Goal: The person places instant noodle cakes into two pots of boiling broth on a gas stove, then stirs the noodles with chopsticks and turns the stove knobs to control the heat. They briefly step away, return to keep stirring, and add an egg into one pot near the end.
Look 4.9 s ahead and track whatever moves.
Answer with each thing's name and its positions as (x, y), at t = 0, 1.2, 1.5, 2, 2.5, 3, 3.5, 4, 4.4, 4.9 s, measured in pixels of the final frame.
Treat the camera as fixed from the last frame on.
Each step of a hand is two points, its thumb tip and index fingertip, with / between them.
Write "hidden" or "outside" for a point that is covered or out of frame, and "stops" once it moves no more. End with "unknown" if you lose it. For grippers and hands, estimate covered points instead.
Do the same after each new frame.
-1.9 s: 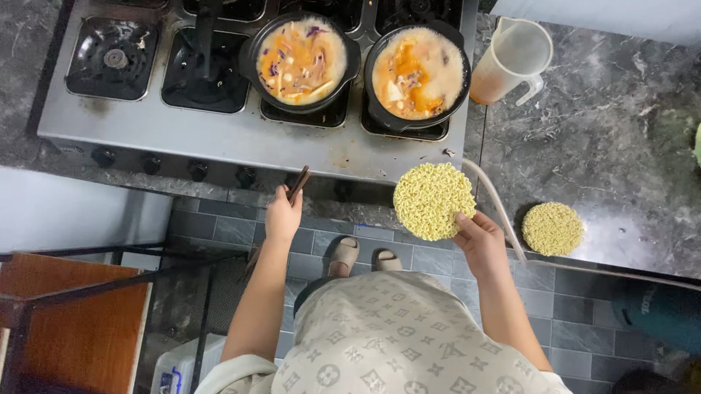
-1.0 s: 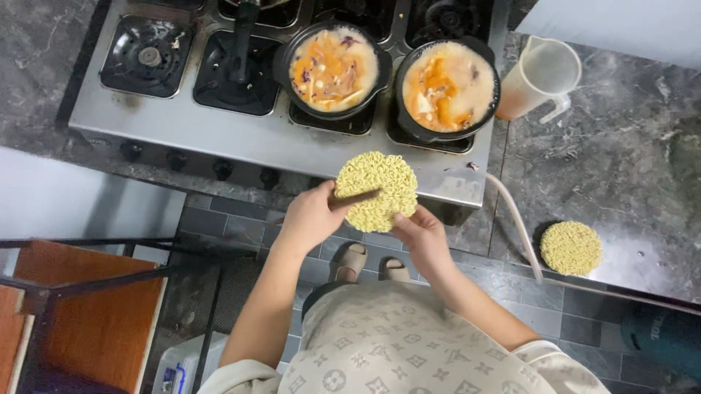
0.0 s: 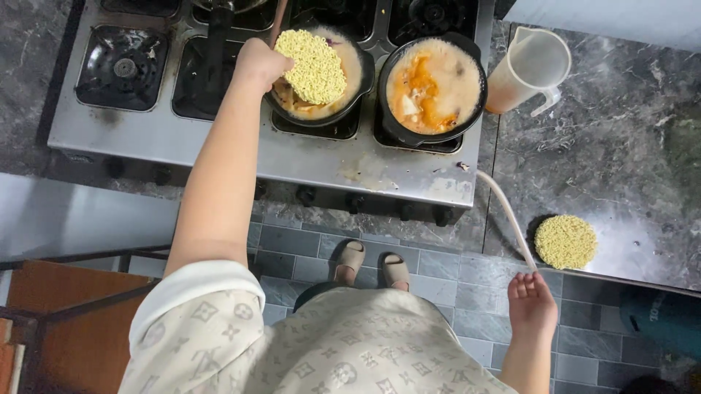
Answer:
round instant noodle cake: (565, 242) (558, 242) (556, 246) (553, 245) (551, 243) (546, 246) (518, 243) (490, 227) (497, 234) (505, 238)
pair of long wooden chopsticks: (276, 27) (255, 191) (267, 196) (270, 199) (253, 172) (334, 189) (360, 187) (357, 185) (349, 168) (352, 158)
left hand: (293, 64)/(278, 65) (254, 191)/(258, 186) (265, 198)/(268, 197) (269, 200)/(273, 201) (252, 156)/(259, 159) (346, 182)/(349, 179) (365, 188)/(364, 186) (366, 184)/(366, 177) (358, 166)/(358, 158) (359, 155)/(358, 140)
right hand: (539, 278)/(535, 275) (555, 248)/(568, 265) (554, 253)/(555, 259) (552, 257)/(551, 258) (553, 256)/(549, 252) (544, 265)/(542, 260) (521, 266)/(522, 258) (494, 249)/(495, 242) (501, 256)/(500, 247) (505, 261)/(504, 254)

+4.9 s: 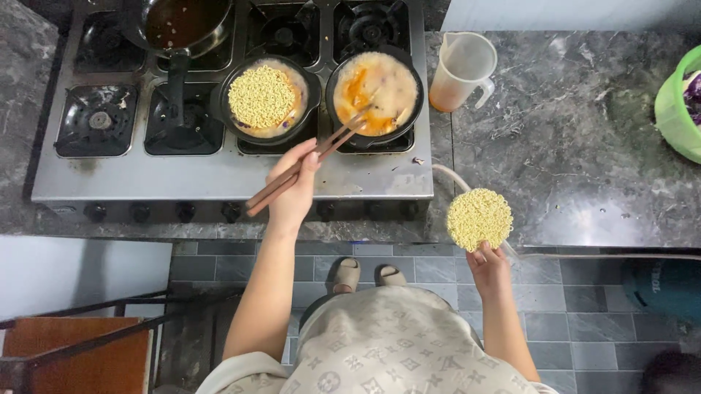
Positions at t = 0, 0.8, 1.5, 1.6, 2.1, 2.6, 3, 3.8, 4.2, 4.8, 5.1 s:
round instant noodle cake: (479, 220) (487, 222) (473, 149) (469, 134) (441, 145) (450, 149) (445, 122) (380, 89) (372, 91) stops
pair of long wooden chopsticks: (310, 160) (302, 158) (298, 175) (297, 174) (300, 178) (303, 178) (300, 180) (291, 184) (305, 179) (321, 178) (326, 184)
left hand: (314, 155)/(313, 143) (293, 145)/(304, 147) (273, 180)/(287, 178) (273, 184)/(286, 181) (278, 185)/(291, 182) (279, 189)/(293, 185) (274, 193)/(288, 188) (265, 200)/(279, 195) (283, 189)/(295, 183) (310, 185)/(319, 180) (318, 194)/(325, 192)
right hand: (485, 244)/(484, 238) (491, 248)/(492, 242) (487, 178)/(499, 167) (482, 161)/(493, 150) (457, 167)/(461, 160) (467, 170)/(467, 163) (463, 143)/(462, 138) (389, 95)/(412, 99) (393, 118)/(412, 120) (419, 271)/(430, 272) (431, 279)/(440, 290)

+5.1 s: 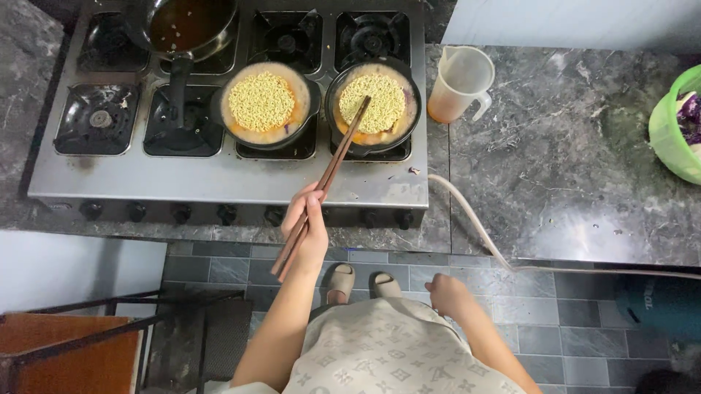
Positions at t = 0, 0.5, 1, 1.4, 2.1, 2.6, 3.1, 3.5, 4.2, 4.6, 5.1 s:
pair of long wooden chopsticks: (322, 187) (337, 193) (340, 197) (335, 202) (337, 200) (219, 214) (169, 213) (179, 175) (176, 186) (178, 206) (250, 179)
black stove knob: (274, 216) (274, 216) (274, 216) (274, 216) (274, 216) (274, 216) (258, 216) (262, 210) stops
left hand: (314, 197)/(321, 195) (331, 212)/(335, 208) (336, 218)/(338, 212) (327, 219)/(333, 214) (328, 222)/(334, 215) (211, 247)/(218, 233) (148, 244)/(163, 234) (160, 193)/(177, 195) (159, 203)/(177, 206) (160, 226)/(176, 222) (245, 203)/(252, 195)
right hand: (425, 286)/(434, 298) (431, 293)/(437, 299) (465, 331)/(464, 325) (443, 216)/(440, 227) (427, 232)/(422, 243) (341, 285)/(344, 282) (262, 222)/(274, 234) (349, 226)/(372, 228) (381, 277)/(383, 299) (447, 331)/(453, 348) (443, 281)/(452, 290)

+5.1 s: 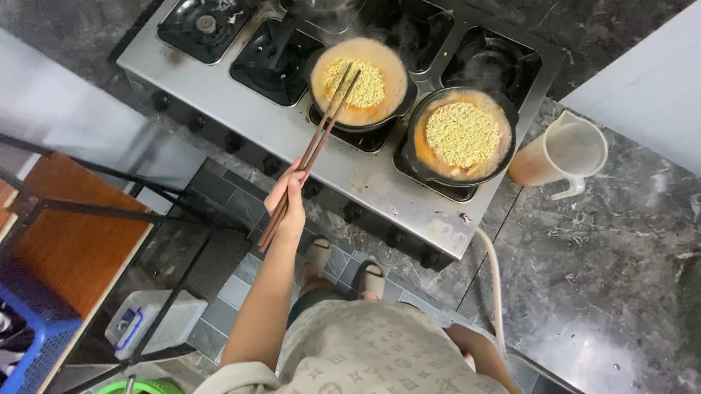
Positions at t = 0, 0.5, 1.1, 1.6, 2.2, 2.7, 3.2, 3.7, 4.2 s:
round instant noodle cake: (355, 83) (355, 83) (355, 83) (355, 83) (355, 83) (355, 83) (336, 88) (338, 84) (324, 72)
pair of long wooden chopsticks: (308, 159) (300, 159) (320, 164) (334, 166) (352, 185) (229, 119) (231, 61) (216, 109) (215, 101)
left hand: (293, 179)/(302, 173) (279, 186)/(288, 181) (295, 161)/(309, 160) (317, 169)/(327, 173) (333, 192)/(343, 195) (212, 101)/(236, 109) (245, 42)/(254, 63) (204, 98)/(220, 110) (218, 95)/(221, 99)
right hand: (433, 333)/(438, 346) (421, 313)/(434, 336) (361, 289)/(371, 312) (482, 238)/(469, 242) (515, 213)/(505, 233) (359, 286)/(375, 291) (336, 229)/(349, 244) (315, 229)/(323, 245) (302, 226)/(310, 239)

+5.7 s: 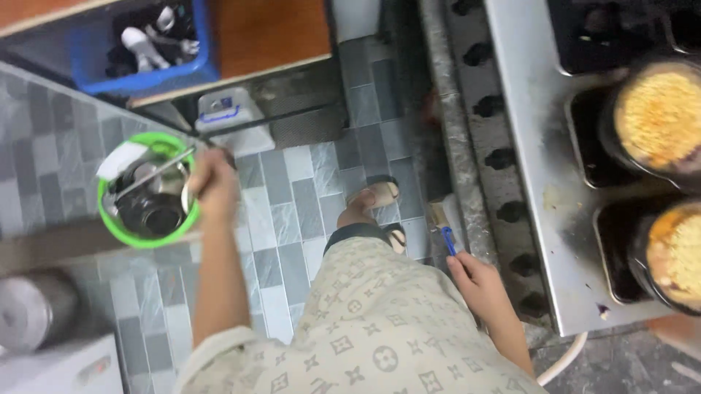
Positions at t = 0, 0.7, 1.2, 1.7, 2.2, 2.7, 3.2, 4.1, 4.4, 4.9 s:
round instant noodle cake: (660, 120) (660, 120) (660, 120) (636, 116) (609, 117) stops
round instant noodle cake: (683, 254) (683, 254) (683, 254) (683, 254) (683, 254) (683, 254) (683, 254) (683, 254) (696, 282) outside
pair of long wooden chopsticks: (219, 159) (533, 90) (513, 121) (544, 83) (525, 270) (487, 286) (553, 175) (613, 295) (583, 291) (572, 286)
left hand: (216, 154)/(221, 161) (525, 78)/(531, 78) (488, 114)/(489, 120) (539, 74)/(538, 80) (486, 266)/(499, 265) (436, 308)/(456, 291) (524, 177)/(533, 178) (567, 300)/(597, 301) (521, 292)/(544, 291) (508, 281)/(532, 286)
right hand: (450, 262)/(456, 268) (504, 268)/(496, 264) (488, 239)/(482, 237) (474, 248)/(473, 244) (469, 273)/(463, 265) (493, 282)/(483, 260) (516, 321)/(529, 303) (482, 311)/(479, 301) (476, 318)/(476, 309) (475, 317)/(476, 307)

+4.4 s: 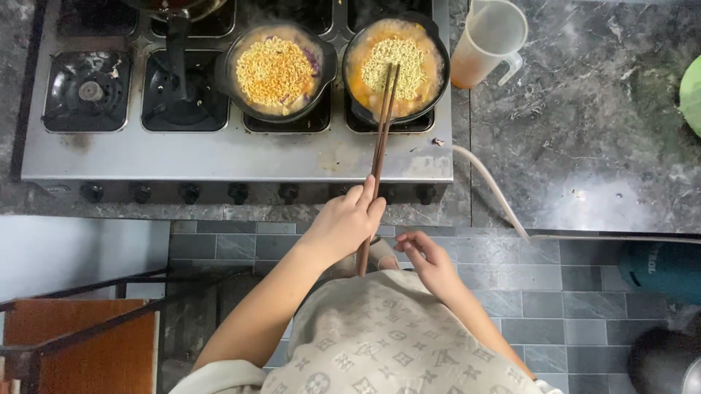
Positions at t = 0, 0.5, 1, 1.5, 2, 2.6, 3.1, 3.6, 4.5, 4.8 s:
pair of long wooden chopsticks: (377, 170) (374, 174) (372, 172) (325, 192) (361, 177) (354, 128) (342, 119) (336, 117) (374, 163) (356, 186)
left hand: (370, 220)/(370, 203) (362, 225)/(366, 209) (361, 219)/(367, 202) (319, 199)/(324, 191) (362, 199)/(363, 189) (356, 150)/(358, 139) (343, 135)/(346, 124) (337, 125)/(340, 120) (372, 203)/(376, 188) (356, 218)/(359, 207)

